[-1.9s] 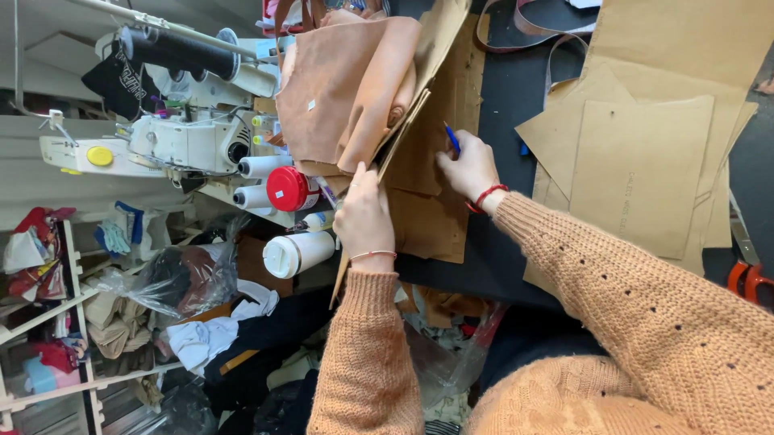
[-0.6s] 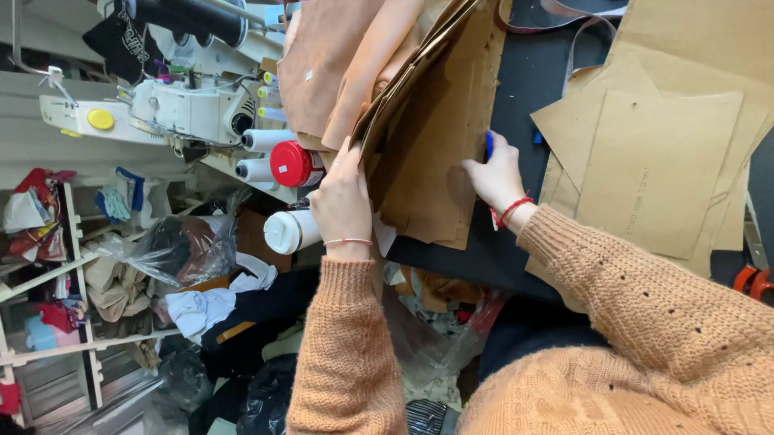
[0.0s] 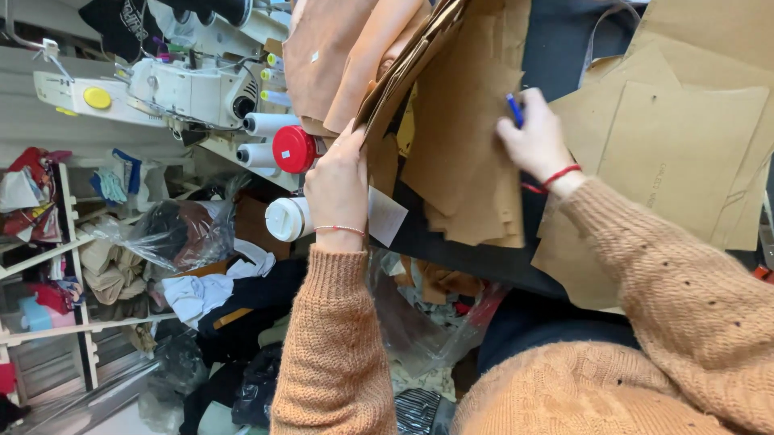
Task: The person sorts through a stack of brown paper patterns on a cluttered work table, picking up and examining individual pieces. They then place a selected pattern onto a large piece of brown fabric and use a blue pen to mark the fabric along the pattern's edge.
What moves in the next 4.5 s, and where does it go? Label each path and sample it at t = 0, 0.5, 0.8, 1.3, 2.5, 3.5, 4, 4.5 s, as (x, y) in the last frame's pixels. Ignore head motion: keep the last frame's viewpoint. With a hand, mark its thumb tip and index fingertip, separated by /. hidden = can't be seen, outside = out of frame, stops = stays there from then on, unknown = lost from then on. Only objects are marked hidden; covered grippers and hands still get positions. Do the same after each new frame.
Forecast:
blue and white pen: (518, 115) (568, 129) (542, 157) (441, 163) (443, 185) (587, 143) (551, 165) (554, 165)
stack of brown paper patterns: (457, 127) (492, 135) (486, 136) (432, 126) (427, 129) (452, 150) (462, 152) (465, 154)
left hand: (360, 149)/(366, 129) (398, 162)/(402, 137) (401, 179)/(405, 112) (418, 162)/(407, 131) (424, 171)/(398, 131) (400, 169)/(402, 153) (408, 166)/(408, 161) (404, 162)/(408, 158)
right hand: (502, 120)/(513, 107) (547, 138)/(560, 127) (521, 159)/(534, 140) (424, 176)/(426, 146) (431, 207)/(434, 148) (552, 165)/(595, 99) (524, 173)/(533, 146) (533, 174)/(542, 145)

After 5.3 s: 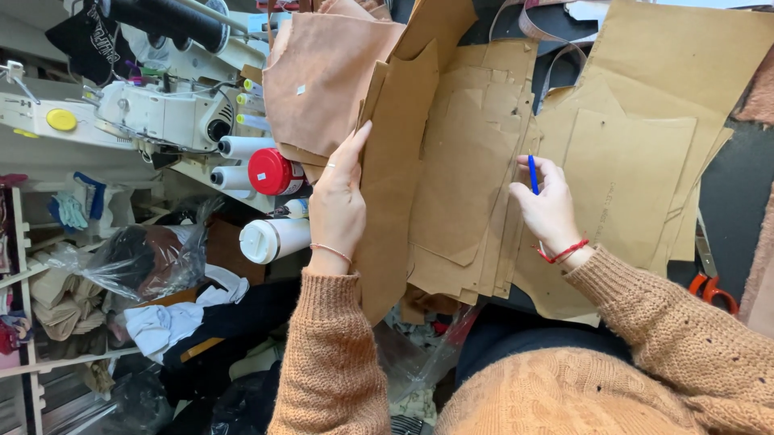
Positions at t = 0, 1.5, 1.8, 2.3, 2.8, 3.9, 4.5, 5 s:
blue and white pen: (533, 179) (513, 218) (553, 240) (525, 187) (486, 165) (526, 156) (474, 185) (446, 188)
stack of brown paper patterns: (441, 175) (447, 180) (448, 180) (446, 180) (441, 176) (439, 170) (436, 171) (454, 166)
left hand: (355, 166)/(369, 123) (391, 189)/(381, 135) (358, 179)/(370, 139) (357, 182)/(393, 167) (351, 179)/(373, 154) (344, 174)/(349, 148) (357, 196)/(363, 159) (386, 210)/(400, 195)
right hand: (513, 188)/(519, 159) (508, 181)/(492, 190) (513, 189)/(516, 190) (500, 188)/(504, 169) (460, 176)/(471, 148) (503, 166)/(508, 126) (436, 189)/(457, 155) (396, 180)/(428, 141)

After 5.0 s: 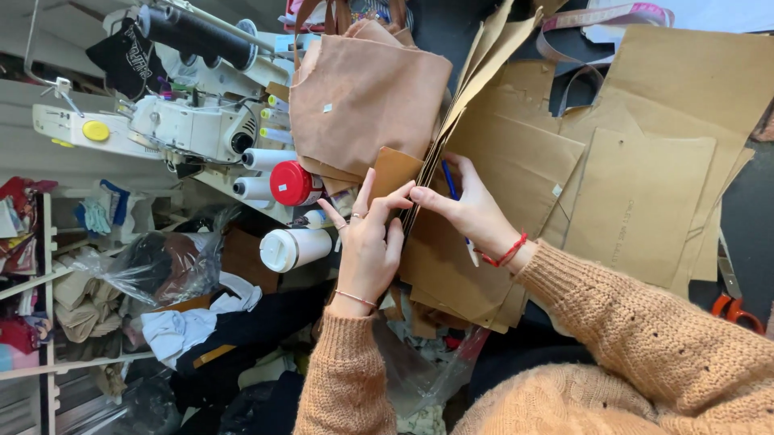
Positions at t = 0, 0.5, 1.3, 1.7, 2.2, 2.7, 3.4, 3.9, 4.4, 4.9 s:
blue and white pen: (456, 201) (487, 234) (575, 252) (541, 186) (527, 240) (552, 161) (574, 166) (496, 187) (524, 220) (526, 217)
stack of brown paper patterns: (466, 179) (459, 181) (464, 191) (463, 184) (472, 184) (475, 187) (472, 183) (484, 183) (484, 187) (498, 184)
left hand: (396, 220)/(411, 206) (380, 202)/(382, 185) (355, 189)/(358, 173) (377, 202)/(381, 182) (389, 203)/(387, 185) (376, 197)/(393, 183) (370, 199)/(384, 170) (430, 227)/(412, 195) (387, 213)/(390, 192) (376, 206)/(383, 192)
right hand: (407, 191)/(440, 153) (473, 199)/(468, 159) (546, 203)/(553, 174) (510, 192)/(544, 143) (495, 181)/(518, 128) (520, 166)/(570, 108) (546, 164)/(589, 124) (475, 180)/(474, 165) (500, 189)/(502, 172) (508, 223)/(510, 196)

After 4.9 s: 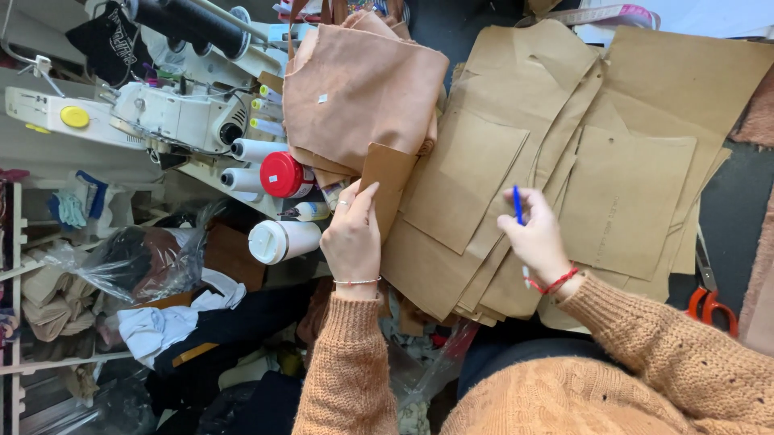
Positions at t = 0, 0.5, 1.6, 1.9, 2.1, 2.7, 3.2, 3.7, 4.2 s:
blue and white pen: (520, 215) (435, 195) (546, 169) outside outside outside outside outside outside
small rectangular brown paper pattern: (466, 181) (423, 147) (502, 154) outside outside outside stops
large brown fleece-lined fabric: (756, 121) (756, 121) (756, 121) (756, 121) (756, 121) (756, 121) outside outside outside
left hand: (372, 202)/(379, 188) (395, 202)/(378, 188) (465, 247)/(476, 230) (691, 296)/(709, 286) outside (769, 304)/outside outside outside outside
right hand: (502, 221)/(504, 195) (418, 213)/(411, 204) (526, 171)/(525, 163) outside outside outside outside unknown

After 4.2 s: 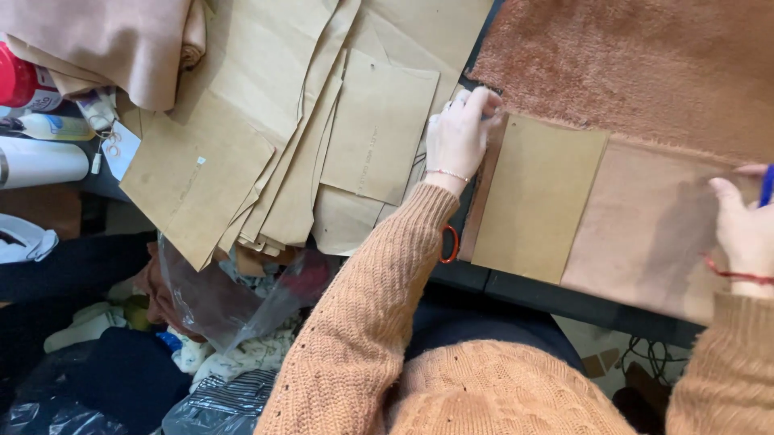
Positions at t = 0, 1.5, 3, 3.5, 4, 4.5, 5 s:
blue and white pen: (767, 186) (589, 235) hidden hidden (684, 211) (610, 222) (608, 224)
large brown fleece-lined fabric: (635, 139) (648, 151) (677, 157) (686, 151) (722, 131) stops
left hand: (490, 123)/(488, 108) (464, 223)/(474, 209) (507, 123)/(501, 119) (511, 108)/(502, 105) (496, 153)/(493, 150) (479, 221)/(475, 221) (484, 223)/(480, 217)
right hand: (714, 183)/(733, 172) (558, 235)/(579, 207) unknown

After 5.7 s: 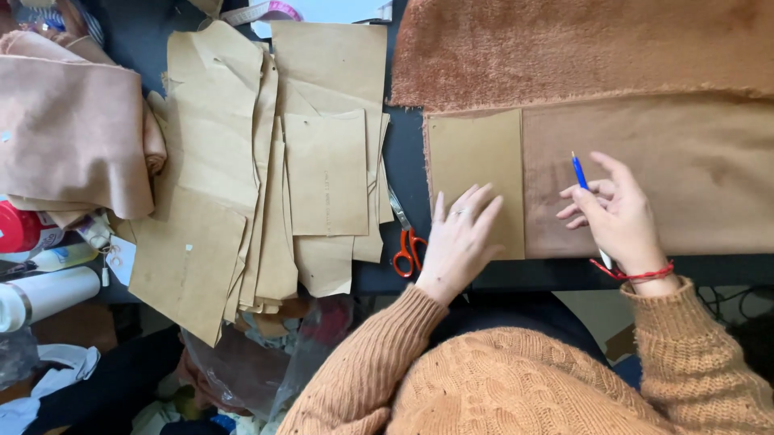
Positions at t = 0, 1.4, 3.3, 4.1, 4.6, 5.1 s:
blue and white pen: (589, 203) (549, 305) (764, 112) stops
large brown fleece-lined fabric: (593, 103) (593, 103) (593, 103) outside outside outside
left hand: (492, 245)/(496, 196) (505, 226)/(521, 140) outside outside outside outside
right hand: (580, 189)/(582, 162) (538, 279)/(539, 281) outside outside outside outside

